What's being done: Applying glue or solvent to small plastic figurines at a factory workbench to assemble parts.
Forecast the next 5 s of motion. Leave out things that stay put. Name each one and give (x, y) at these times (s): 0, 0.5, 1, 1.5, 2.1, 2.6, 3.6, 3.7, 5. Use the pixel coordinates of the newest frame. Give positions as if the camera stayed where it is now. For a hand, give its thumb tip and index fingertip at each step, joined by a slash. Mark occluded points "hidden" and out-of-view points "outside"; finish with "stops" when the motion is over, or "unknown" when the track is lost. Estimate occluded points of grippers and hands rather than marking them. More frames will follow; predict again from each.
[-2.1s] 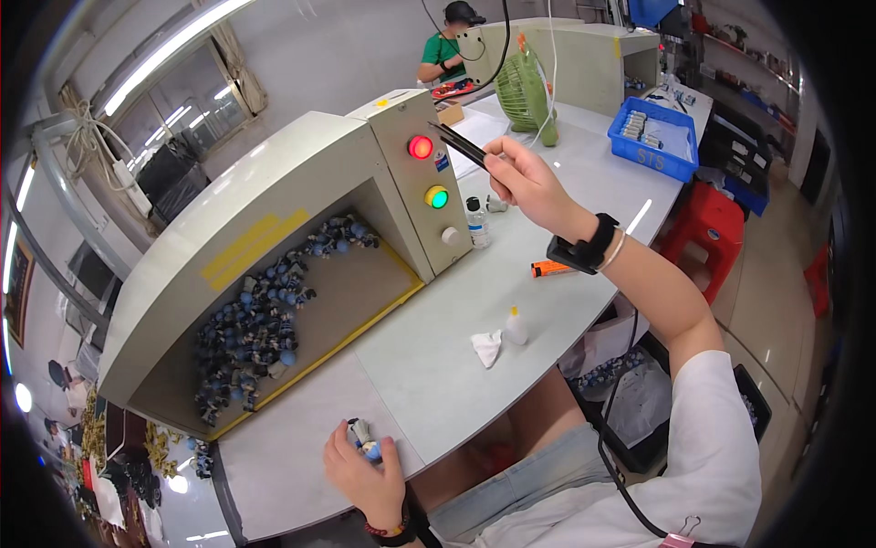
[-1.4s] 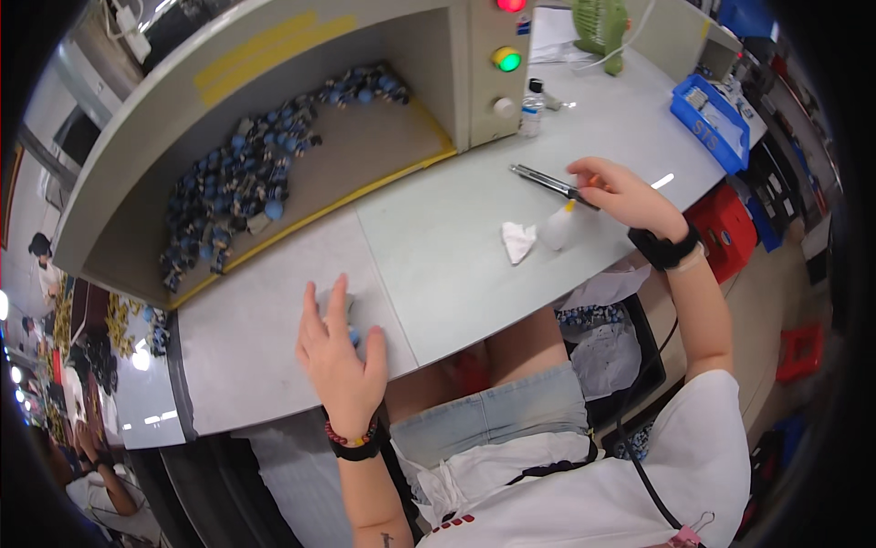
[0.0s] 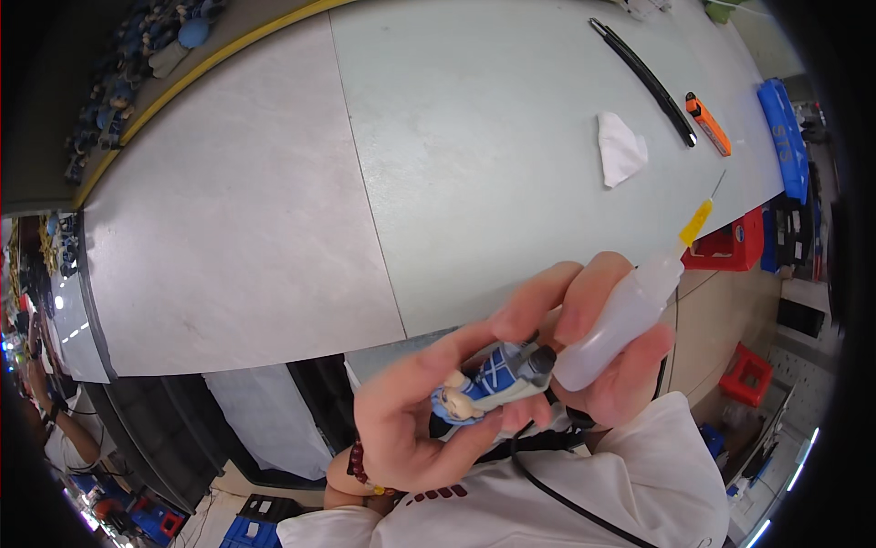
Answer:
glue bottle with yellow needle tip: (623, 318) (640, 303) (694, 295) (649, 411) (640, 416) (642, 414) (676, 388) (674, 386) (642, 401)
blue and gray figurine: (490, 382) (520, 369) (458, 377) (481, 391) (489, 414) (497, 409) (448, 408) (447, 410) (436, 390)
left hand: (512, 425)/(476, 352) (494, 410)/(502, 350) (464, 428)/(473, 356) (484, 441)/(415, 350) (493, 438)/(434, 381) (505, 415)/(458, 376) (450, 440)/(442, 366) (450, 445)/(446, 371) (486, 458)/(452, 361)
right hand: (683, 317)/(568, 317) (688, 332)/(584, 320) (729, 324)/(691, 263) (705, 450)/(623, 397) (670, 475)/(590, 399) (665, 479)/(592, 400) (728, 425)/(672, 380) (725, 424)/(670, 381) (686, 458)/(619, 390)

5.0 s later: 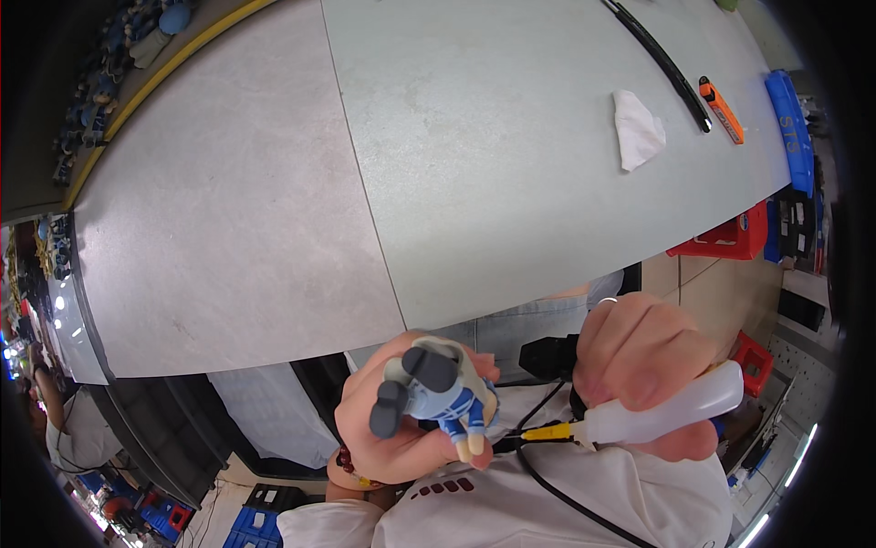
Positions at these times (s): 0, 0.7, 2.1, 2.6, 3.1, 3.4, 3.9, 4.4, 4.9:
glue bottle with yellow needle tip: (660, 412) (658, 398) (752, 241) (747, 212) (747, 227) (726, 242) (707, 263) (714, 273) (719, 381)
blue and gray figurine: (438, 395) (431, 384) (253, 398) hidden hidden hidden hidden hidden hidden
blue and gray figurine: hidden hidden hidden hidden hidden hidden hidden (133, 96) (406, 405)
left hand: (492, 468)/(454, 361) (487, 444)/(460, 359) (225, 397)/(263, 385) (216, 295)/(214, 281) (232, 282)/(227, 266) (261, 382)/(260, 364) (171, 17)/(150, 23) (119, 137)/(94, 91) (390, 475)/(454, 388)
right hand: (699, 471)/(636, 398) (717, 433)/(638, 377) (776, 262)/(745, 204) (771, 233)/(739, 173) (769, 248)/(741, 192) (755, 258)/(723, 193) (717, 265)/(683, 204) (722, 294)/(688, 214) (755, 413)/(719, 354)

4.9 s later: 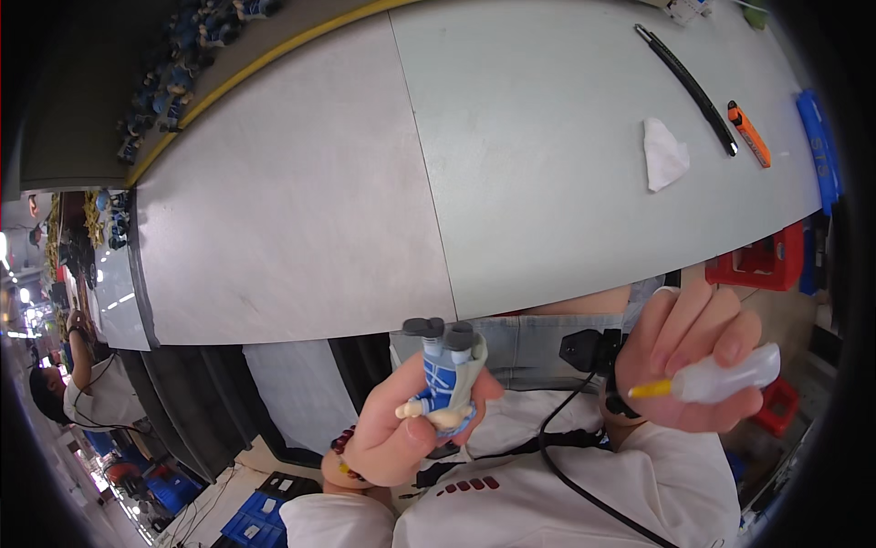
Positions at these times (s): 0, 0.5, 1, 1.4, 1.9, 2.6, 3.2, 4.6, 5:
glue bottle with yellow needle tip: (721, 377) (654, 392) (616, 392) (612, 388) (634, 416) (713, 336) (695, 329) (733, 77) (731, 80)
blue and gray figurine: (446, 375) (439, 384) (445, 388) (458, 379) (489, 417) (406, 406) (408, 377) (339, 297) (337, 295)
left hand: (425, 431)/(489, 368) (495, 441)/(450, 356) (503, 464)/(445, 366) (504, 451)/(478, 354) (527, 444)/(504, 385) (442, 468)/(425, 378) (447, 461)/(430, 368) (406, 323)/(371, 270) (390, 319)/(374, 270)
right hand: (755, 412)/(721, 350) (705, 443)/(638, 385) (643, 454)/(591, 384) (628, 454)/(581, 383) (662, 460)/(621, 405) (774, 345)/(720, 322) (756, 347)/(697, 328) (747, 104)/(743, 62) (730, 100)/(734, 72)

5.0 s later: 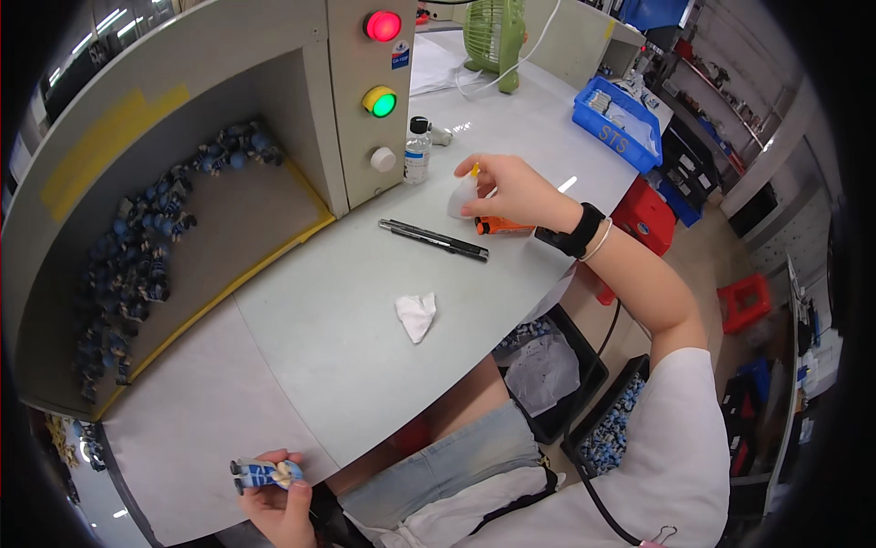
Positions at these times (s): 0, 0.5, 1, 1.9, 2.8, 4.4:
glue bottle with yellow needle tip: (464, 196) (457, 199) (457, 199) (457, 199) (457, 199) (501, 320)
orange lighter: (504, 226) (505, 190) (495, 167) (495, 165) (493, 166) (471, 193)
right hand: (474, 209)/(471, 181) (511, 200)/(508, 198) (488, 144)/(511, 178) (489, 143)/(509, 175) (489, 143)/(509, 176) (489, 322)/(485, 294)

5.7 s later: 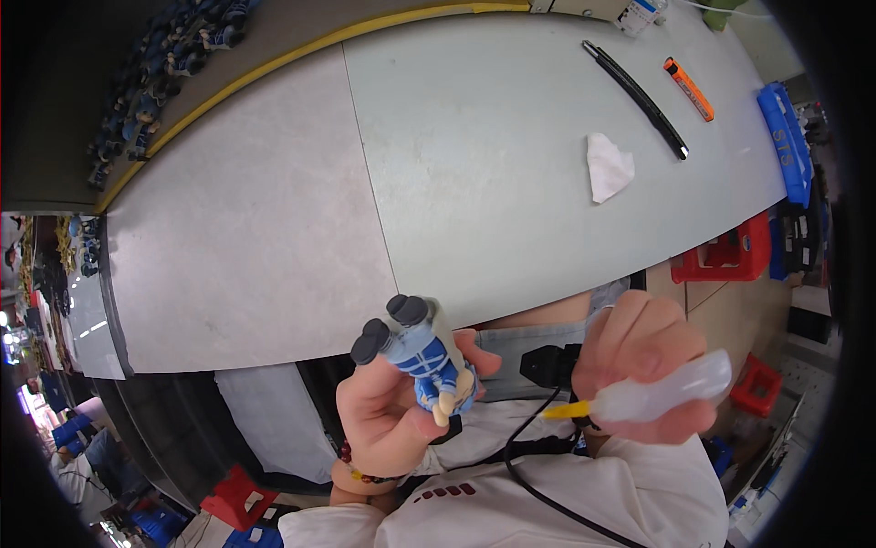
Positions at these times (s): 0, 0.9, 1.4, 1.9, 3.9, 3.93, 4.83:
glue bottle with yellow needle tip: (657, 393) (615, 406) (676, 393) (698, 327) (690, 343) (689, 358) (594, 454)
blue and gray figurine: (424, 359) (438, 363) (423, 349) (365, 359) (367, 392) (370, 393) (392, 400)
left hand: (442, 424)/(444, 327) (456, 427)/(447, 333) (464, 400)/(448, 332) (393, 409)/(419, 346) (446, 442)/(387, 330) (442, 445)/(387, 331) (468, 444)/(399, 366)
right hand: (712, 412)/(655, 365) (603, 456)/(576, 381) (689, 433)/(632, 382) (749, 328)/(686, 309) (742, 364)/(673, 323) (737, 392)/(669, 338) (562, 524)/(546, 422)

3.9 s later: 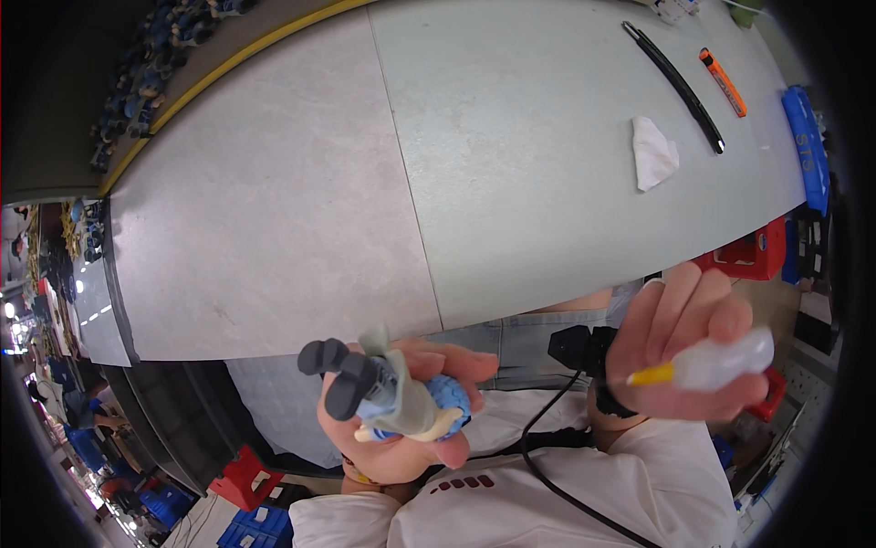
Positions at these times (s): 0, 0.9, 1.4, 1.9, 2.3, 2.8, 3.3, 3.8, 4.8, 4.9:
glue bottle with yellow needle tip: (719, 362) (623, 458) (697, 259) (613, 172) stops
blue and gray figurine: (394, 395) (416, 398) (428, 374) (459, 374) (479, 386) (492, 400) (494, 405) (494, 401) (500, 389) (498, 388)
white wiping cloth: (653, 153) (653, 153) (653, 153) (653, 153) (604, 350) (544, 453) (546, 458) (541, 460) (550, 445) (549, 444)
left hand: (472, 450)/(412, 325) (493, 444)/(424, 363) (461, 445)/(431, 338) (458, 441)/(442, 358) (503, 450)/(460, 369) (511, 461)/(468, 387) (516, 455)/(473, 389) (511, 451)/(469, 391) (513, 456)/(477, 379) (512, 452)/(477, 380)
right hand: (761, 399)/(705, 342) (588, 528)/(580, 426) (679, 296)/(694, 215) (669, 188)/(702, 135) (632, 338)/(641, 320) (525, 434)/(517, 416) (523, 423)/(523, 418) (537, 422)/(531, 418) (529, 414)/(528, 405) (529, 412)/(529, 405)

